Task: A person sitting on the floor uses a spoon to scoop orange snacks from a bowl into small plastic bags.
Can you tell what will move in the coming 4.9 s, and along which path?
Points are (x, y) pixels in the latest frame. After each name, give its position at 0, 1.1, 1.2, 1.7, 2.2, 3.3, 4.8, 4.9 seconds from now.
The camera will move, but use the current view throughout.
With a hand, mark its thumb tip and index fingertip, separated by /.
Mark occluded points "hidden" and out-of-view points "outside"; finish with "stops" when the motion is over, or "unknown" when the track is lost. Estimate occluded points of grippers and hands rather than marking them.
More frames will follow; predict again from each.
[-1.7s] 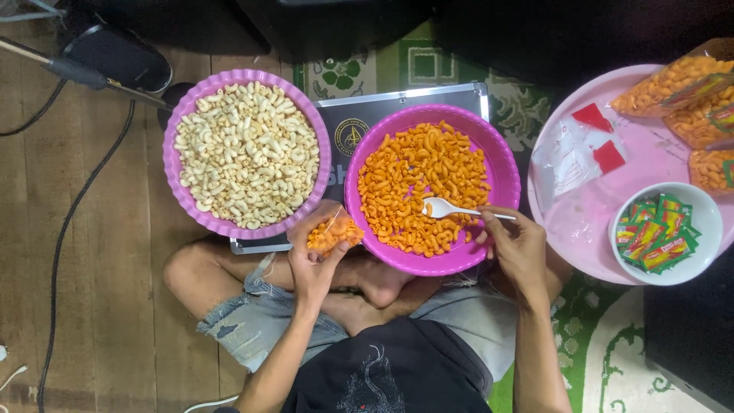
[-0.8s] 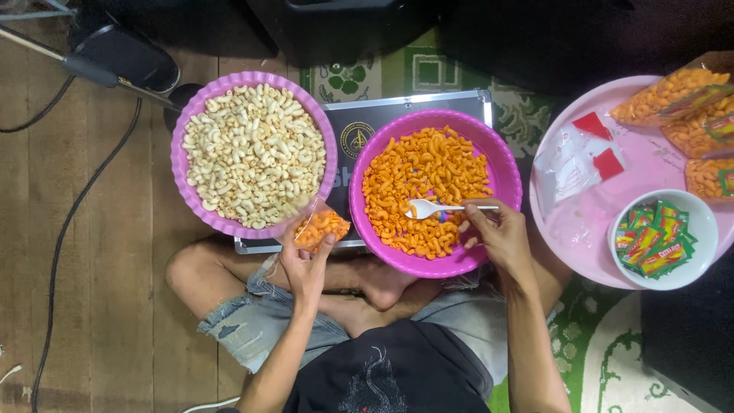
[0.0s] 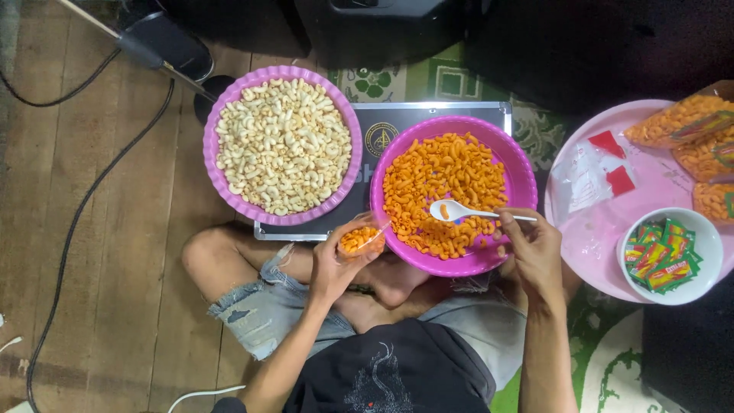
white plastic spoon: (473, 212) (463, 218) (468, 221) (393, 261) (469, 218) (468, 217) (453, 207) (452, 213)
small clear plastic bag of orange snacks: (361, 241) (357, 249) (364, 252) (372, 260) (306, 236) (350, 250) (291, 237) (290, 237)
left hand: (385, 254)/(370, 224) (376, 271)/(361, 238) (383, 271)/(369, 240) (389, 281)/(374, 245) (317, 240)/(303, 225) (377, 269)/(354, 237) (313, 234)/(288, 221) (322, 235)/(286, 221)
right hand: (503, 214)/(499, 210) (496, 217)/(491, 212) (507, 222)/(502, 216) (432, 295)/(415, 274) (494, 229)/(492, 217) (507, 217)/(500, 209) (476, 215)/(472, 209) (474, 220)/(468, 216)

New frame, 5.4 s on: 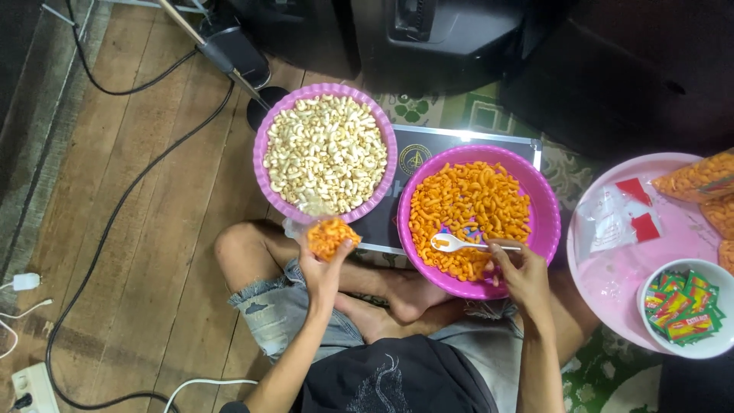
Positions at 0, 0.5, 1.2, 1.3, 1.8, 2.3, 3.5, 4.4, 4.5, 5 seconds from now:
white plastic spoon: (468, 244) (485, 239) (417, 245) (452, 223) (462, 240) (476, 239) (464, 226) (489, 229) (486, 229) (445, 200)
small clear plastic bag of orange snacks: (329, 236) (388, 263) (377, 251) (355, 238) (360, 241) (363, 243) (356, 235) (348, 229) (352, 231) (360, 235)
left hand: (357, 241)/(323, 221) (405, 289)/(388, 247) (394, 272)/(380, 234) (376, 253)/(353, 222) (383, 258)/(359, 226) (391, 259)/(370, 223) (377, 245)/(358, 222) (371, 236)/(344, 215) (378, 238)/(350, 215) (379, 241)/(354, 220)
right hand: (494, 249)/(489, 242) (523, 244)/(519, 234) (461, 281)/(443, 254) (492, 249)/(489, 240) (483, 244)/(477, 237) (504, 243)/(501, 237) (499, 247)/(496, 237) (512, 257)/(499, 246) (511, 259)/(500, 246) (467, 210)/(458, 204)

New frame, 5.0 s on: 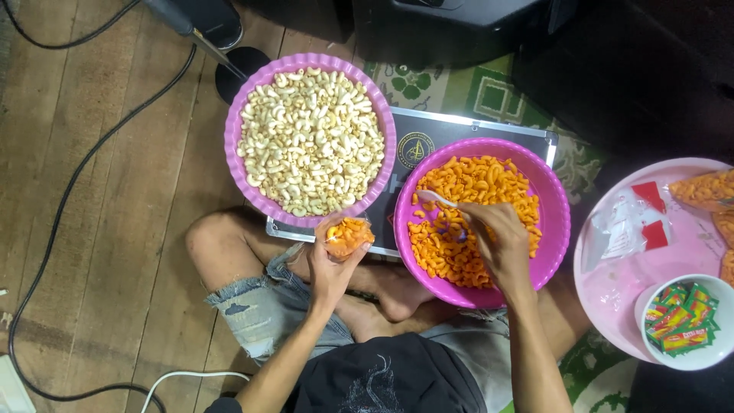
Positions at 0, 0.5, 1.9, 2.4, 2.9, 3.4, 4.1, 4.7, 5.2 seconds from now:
white plastic spoon: (444, 201) (443, 213) (419, 271) (463, 267) (466, 242) (516, 175) (521, 263) (453, 234) (531, 228)
small clear plastic bag of orange snacks: (347, 236) (348, 235) (388, 267) (322, 228) (358, 228) (357, 223) (361, 223) (361, 230) (359, 229)
left hand: (369, 244)/(341, 220) (368, 244)/(340, 219) (404, 289)/(394, 250) (343, 238)/(322, 230) (378, 240)/(350, 208) (382, 234)/(348, 206) (379, 236)/(350, 206) stops
right hand: (468, 214)/(459, 207) (473, 214)/(465, 209) (456, 320)/(441, 291) (492, 283)/(487, 273) (491, 258)/(487, 250) (532, 192)/(527, 183) (556, 312)/(545, 279) (467, 245)/(463, 247) (557, 250)/(556, 252)

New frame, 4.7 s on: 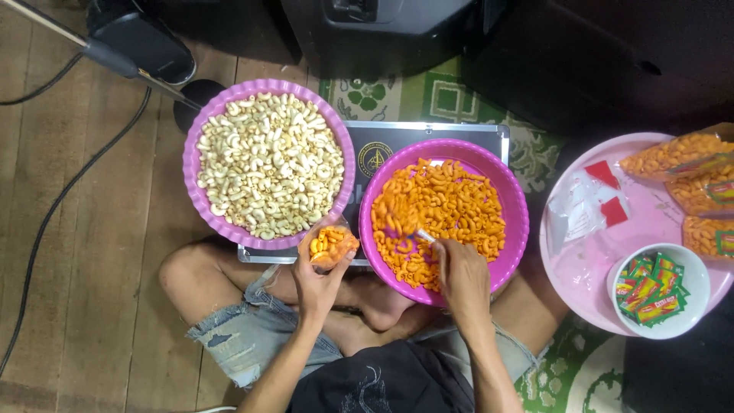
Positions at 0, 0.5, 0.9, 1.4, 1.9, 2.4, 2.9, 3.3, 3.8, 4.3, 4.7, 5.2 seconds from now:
white plastic spoon: (424, 235) (495, 220) (432, 211) (498, 198) (502, 236) (422, 228) (483, 207) (438, 175) (471, 231) (433, 174) (467, 215) (505, 232)
right hand: (438, 245)/(437, 247) (522, 238)/(522, 240) (445, 217)/(442, 214) (525, 223)/(517, 217) (530, 262)/(529, 241) (433, 236)/(439, 232) (508, 230)/(510, 222) (455, 185)/(455, 175) (510, 251)/(500, 233) (450, 186)/(451, 175) (504, 230)/(495, 219) (519, 259)/(522, 247)

